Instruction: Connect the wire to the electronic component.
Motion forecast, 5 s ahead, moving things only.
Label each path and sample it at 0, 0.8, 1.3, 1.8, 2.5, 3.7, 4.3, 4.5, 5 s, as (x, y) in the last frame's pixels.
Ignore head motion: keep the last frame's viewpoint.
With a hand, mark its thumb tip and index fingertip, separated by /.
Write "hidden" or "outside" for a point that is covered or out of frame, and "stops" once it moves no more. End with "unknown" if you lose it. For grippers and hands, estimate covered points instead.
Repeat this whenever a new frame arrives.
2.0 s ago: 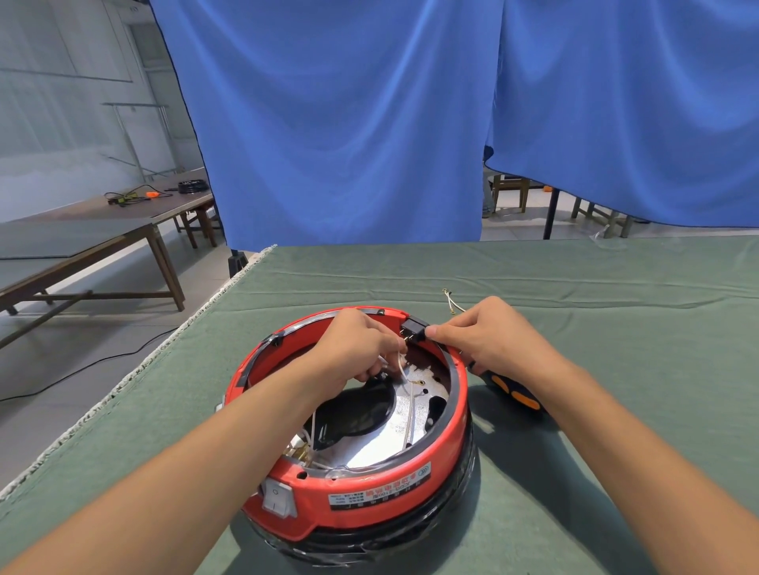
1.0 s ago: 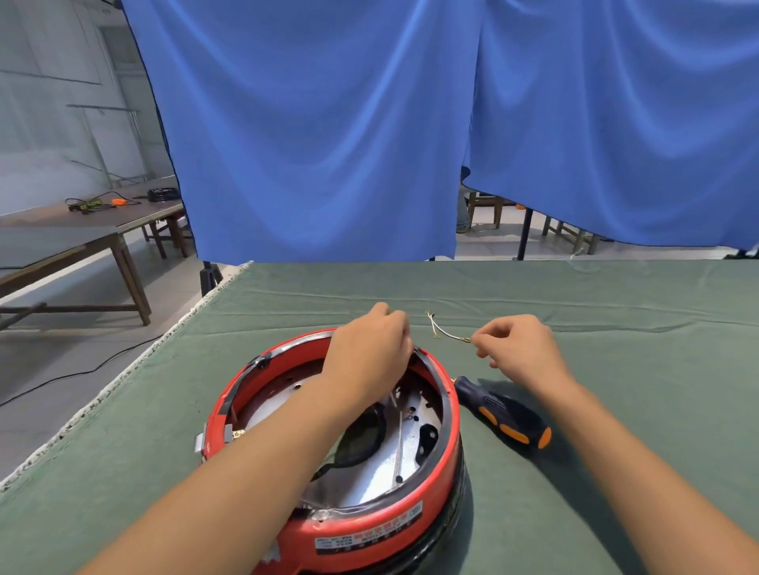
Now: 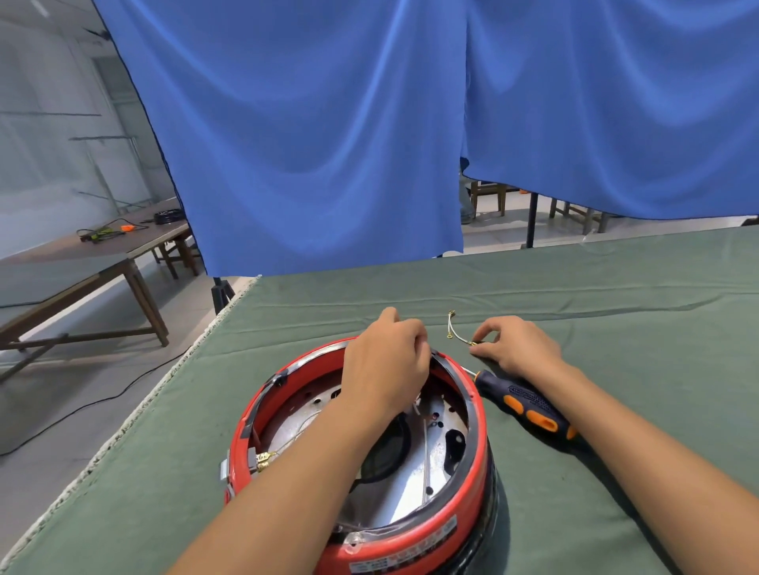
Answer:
short white wire with brass terminals: (459, 336) (449, 304) (445, 302) (440, 318) (442, 326) (400, 445) (405, 452) stops
left hand: (418, 326)/(422, 334) (431, 325)/(432, 283) (433, 311)/(434, 318) (436, 322)/(454, 335) (438, 332)/(447, 345) (413, 364)/(417, 380) (411, 365)/(414, 382) stops
right hand: (467, 345)/(474, 343) (466, 323)/(470, 330) (458, 300)/(449, 308) (464, 318)/(450, 313) (444, 319)/(445, 329) (427, 343)/(418, 357) (426, 345)/(424, 366) stops

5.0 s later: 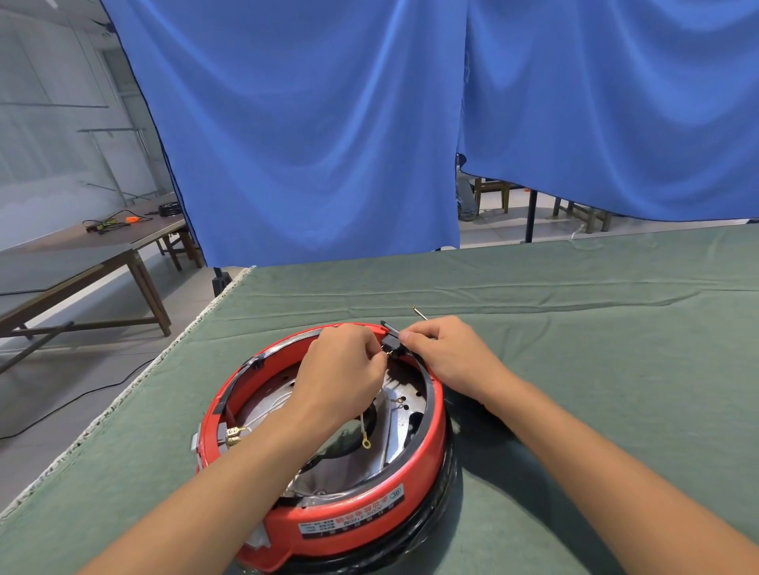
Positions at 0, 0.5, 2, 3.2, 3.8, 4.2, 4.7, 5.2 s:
round red appliance base: (325, 447) (326, 447) (339, 429) (377, 431) (399, 437) stops
short white wire with brass terminals: (362, 422) (375, 422) (371, 377) stops
short white wire with brass terminals: (420, 313) (420, 313) (420, 313) (381, 304) (381, 324) (379, 331) (388, 351) (403, 360)
left hand: (381, 349)/(381, 362) (382, 346)/(380, 359) (369, 331)/(383, 318) (319, 335)/(314, 336) (340, 330)/(356, 312) (348, 321)/(350, 329) (357, 328)/(359, 339) (369, 330)/(371, 339)
right hand: (399, 330)/(400, 353) (401, 331)/(423, 361) (446, 334)/(444, 330) (397, 306)/(394, 316) (393, 332)/(392, 340) (392, 332)/(392, 343) (370, 328)/(376, 325) (371, 338)/(377, 350)

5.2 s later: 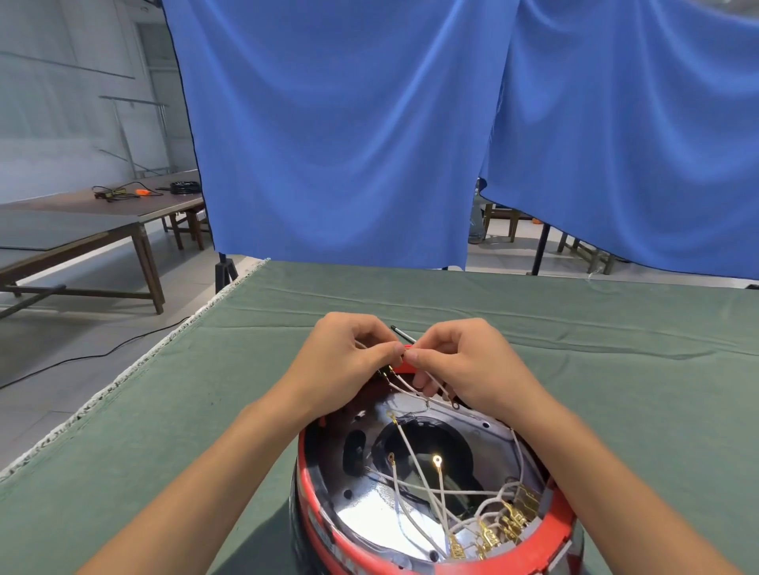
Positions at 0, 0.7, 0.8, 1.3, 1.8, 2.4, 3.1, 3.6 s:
round red appliance base: (435, 474) (429, 481) (430, 481) (434, 499) (444, 495) (449, 495) (447, 495) (462, 513)
short white wire with brass terminals: (433, 379) (388, 357) (381, 359) (376, 393) (379, 394) (377, 390) (396, 418) (411, 439)
left hand: (401, 344)/(401, 354) (368, 350)/(373, 361) (362, 352)/(365, 359) (363, 371)/(352, 385) (379, 350)/(356, 383) (379, 350)/(358, 387) (376, 348)/(345, 389) (404, 398)/(361, 408)
right hand: (402, 353)/(407, 365) (393, 359)/(394, 371) (387, 359)/(389, 370) (379, 391)/(381, 401) (378, 388)/(379, 396) (376, 389)/(377, 399) (375, 383)/(378, 389) (446, 374)/(446, 388)

